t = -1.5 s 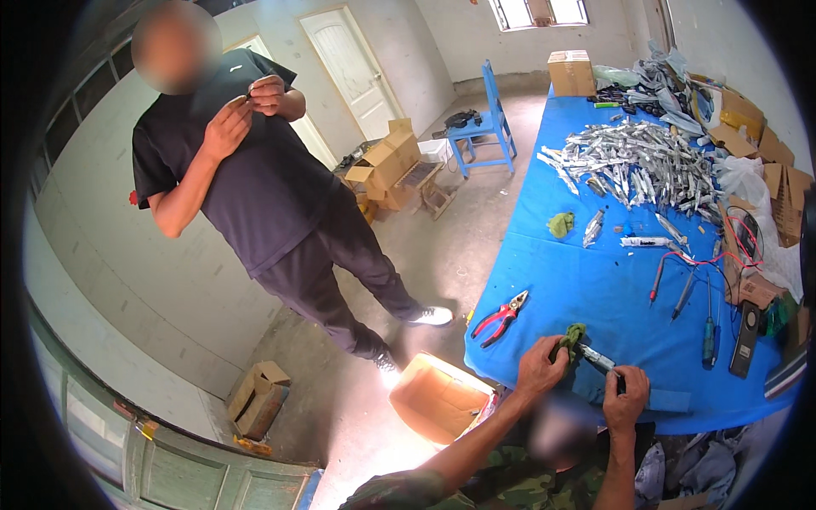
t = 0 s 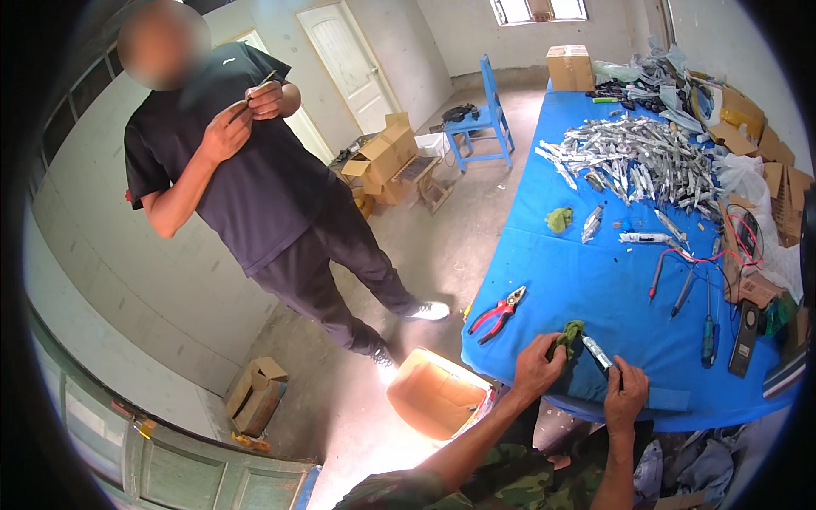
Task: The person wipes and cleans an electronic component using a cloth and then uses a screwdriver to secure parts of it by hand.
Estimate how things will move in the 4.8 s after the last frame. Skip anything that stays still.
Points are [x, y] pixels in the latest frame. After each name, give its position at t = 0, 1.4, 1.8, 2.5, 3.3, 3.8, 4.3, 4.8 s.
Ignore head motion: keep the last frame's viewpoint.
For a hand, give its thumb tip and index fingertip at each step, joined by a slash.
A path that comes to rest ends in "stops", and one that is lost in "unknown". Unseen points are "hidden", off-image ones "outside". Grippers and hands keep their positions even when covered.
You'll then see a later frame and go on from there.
green cloth: [570, 337] [581, 329] [595, 349] [589, 343] [579, 331] [584, 338] [592, 346] [588, 339]
left hand: [562, 345]/[561, 334] [573, 340]/[576, 332] [586, 363]/[591, 355] [579, 358]/[583, 351] [570, 344]/[574, 335] [574, 351]/[580, 343] [582, 361]/[589, 353] [576, 351]/[581, 342]
right hand: [612, 369]/[616, 362] [603, 373]/[605, 369] stops

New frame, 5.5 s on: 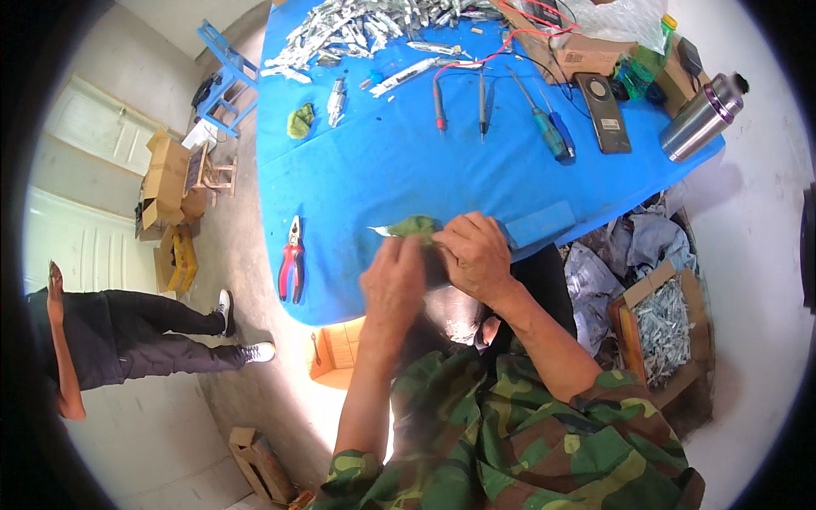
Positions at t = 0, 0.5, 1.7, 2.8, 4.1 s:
green cloth: [412, 228] [403, 229] [400, 226] [418, 228] [391, 228]
slim silver electronic component: [426, 238] [422, 238] [423, 237] [387, 233] [419, 240]
left hand: [415, 253]/[415, 238] [405, 251]/[404, 234] [397, 245]/[396, 231] [422, 251]/[423, 236] [390, 245]/[390, 233]

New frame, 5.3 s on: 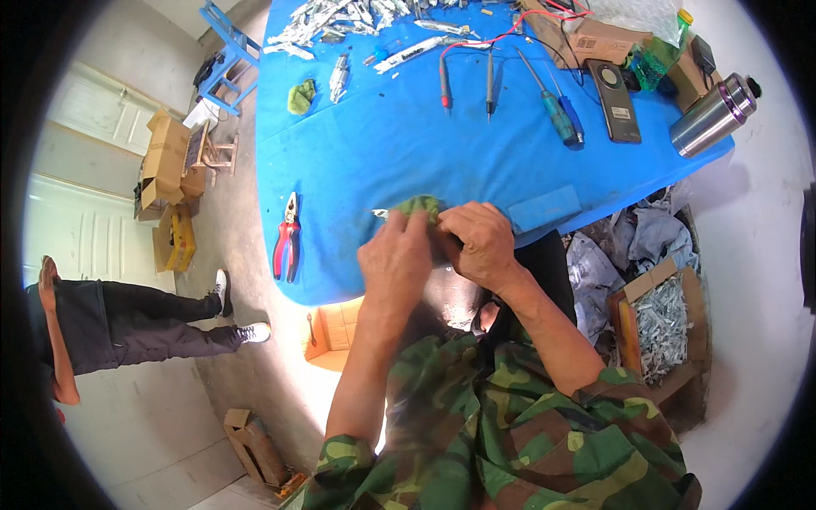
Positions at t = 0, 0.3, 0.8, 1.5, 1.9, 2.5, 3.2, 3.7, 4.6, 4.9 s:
green cloth: [418, 209] [387, 210] [412, 242] [401, 262] [424, 264] [415, 274] [405, 285] [430, 280] [416, 248] [441, 264]
slim silver electronic component: [384, 214] [417, 218] [436, 245] [469, 236] [435, 246] [447, 268] [450, 298] [453, 281] [456, 278] [470, 275]
left hand: [413, 229]/[417, 214] [378, 226]/[377, 214] [405, 262]/[402, 244] [390, 271]/[389, 253] [414, 274]/[408, 250] [414, 293]/[407, 274] [407, 290]/[399, 266] [436, 305]/[431, 285] [411, 274]/[414, 257] [441, 292]/[448, 275]
right hand: [444, 233]/[446, 232] [444, 230]/[443, 229] [449, 258]/[445, 257] [513, 261]/[521, 248] [455, 304]/[442, 269] [473, 299]/[450, 279] [480, 312]/[448, 287] [485, 295]/[456, 265] [483, 285]/[453, 265] [485, 277]/[458, 259]

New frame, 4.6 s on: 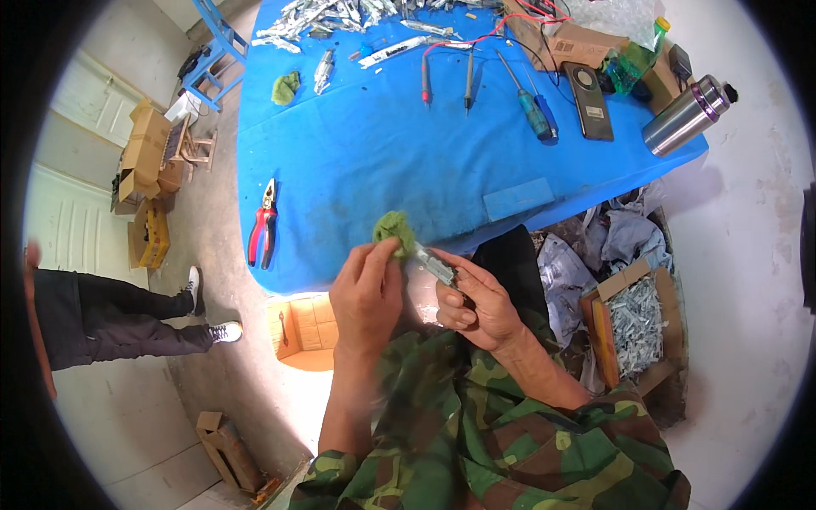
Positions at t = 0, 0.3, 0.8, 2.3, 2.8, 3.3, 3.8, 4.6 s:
green cloth: [394, 232] [418, 249] [380, 222] [338, 218] [329, 199] [325, 176] [416, 163] [366, 176]
slim silver electronic component: [432, 264] [446, 262] [435, 243] [426, 143] [427, 153] [436, 147] [433, 166] [409, 181]
left hand: [388, 259]/[391, 241] [417, 277]/[425, 259] [377, 242]/[370, 225] [330, 213]/[331, 209] [322, 196]/[320, 193] [318, 176]/[314, 166] [414, 176]/[408, 160] [365, 176]/[358, 173]
right hand: [459, 272]/[429, 251] [461, 264]/[434, 247] [468, 257]/[443, 240] [450, 151]/[429, 133] [442, 169]/[438, 151] [452, 166]/[447, 149] [440, 180]/[436, 173] [424, 197]/[432, 196]

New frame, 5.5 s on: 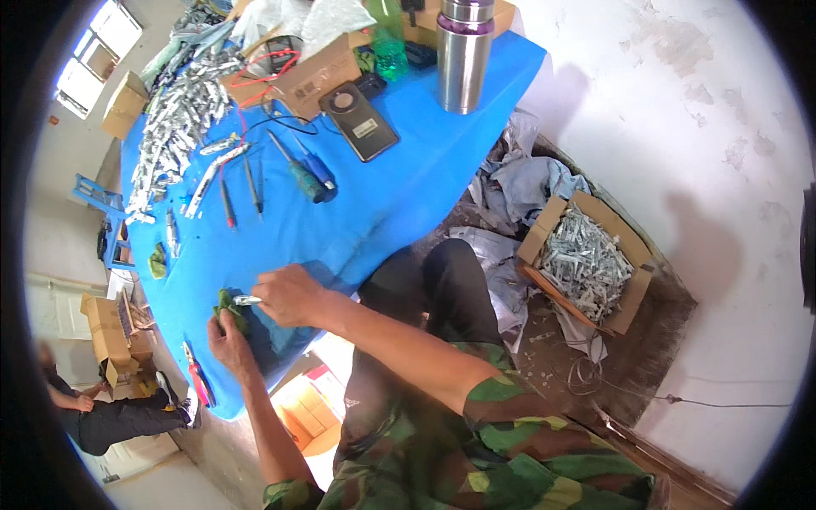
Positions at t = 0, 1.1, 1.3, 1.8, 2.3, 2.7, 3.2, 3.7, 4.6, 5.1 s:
green cloth: [229, 310] [234, 306] [236, 310] [248, 301] [249, 305] [236, 301] [241, 302] [242, 310] [230, 322] [209, 330]
slim silver electronic component: [247, 301] [261, 300] [261, 303] [271, 303] [267, 305] [263, 307] [268, 306] [266, 309] [260, 312] [279, 319]
left hand: [222, 309]/[229, 308] [232, 304]/[233, 301] [238, 311]/[236, 306] [263, 309]/[255, 302] [268, 312]/[258, 305] [246, 302]/[238, 302] [257, 303]/[250, 302] [252, 311]/[247, 310] [227, 322]/[224, 318] [245, 336]/[227, 320]
right hand: [264, 304]/[268, 298] [278, 308]/[275, 295] [279, 312]/[273, 296] [283, 312]/[277, 301] [283, 312]/[278, 301] [280, 311]/[276, 301] [282, 310]/[278, 300] [280, 314]/[276, 302] [280, 312]/[276, 304] [288, 324]/[285, 311]

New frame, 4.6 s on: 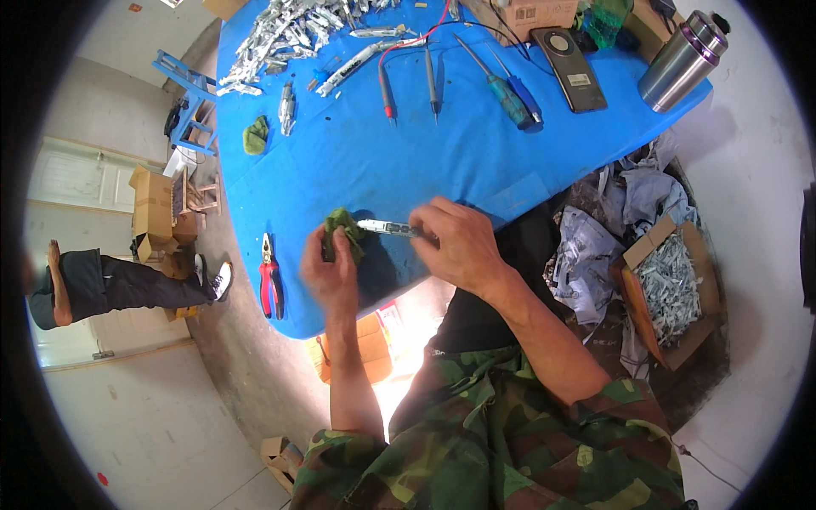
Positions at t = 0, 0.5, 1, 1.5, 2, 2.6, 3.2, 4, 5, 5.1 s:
green cloth: [342, 232] [321, 236] stops
slim silver electronic component: [393, 229] [425, 245] [445, 266] [440, 285] [452, 277] [443, 279] [456, 267] [458, 292] [435, 276] [434, 276]
small dark part: hidden hidden hidden [424, 268] [373, 252] [326, 198] hidden hidden hidden hidden
left hand: [336, 230]/[332, 226] [368, 254]/[354, 229] [431, 282]/[425, 269] [415, 277]/[416, 272] [364, 260]/[375, 259] [330, 214]/[336, 203] [423, 231]/[417, 206] [427, 272]/[433, 270] [414, 276]/[416, 271] [415, 275]/[417, 273]
right hand: [419, 237]/[418, 226] [436, 253]/[437, 237] [444, 277]/[440, 257] [449, 281]/[443, 264] [463, 264]/[452, 248] [441, 258]/[431, 246] [458, 244]/[440, 231] [450, 274]/[440, 263] [450, 289]/[431, 270] [450, 289]/[432, 270]

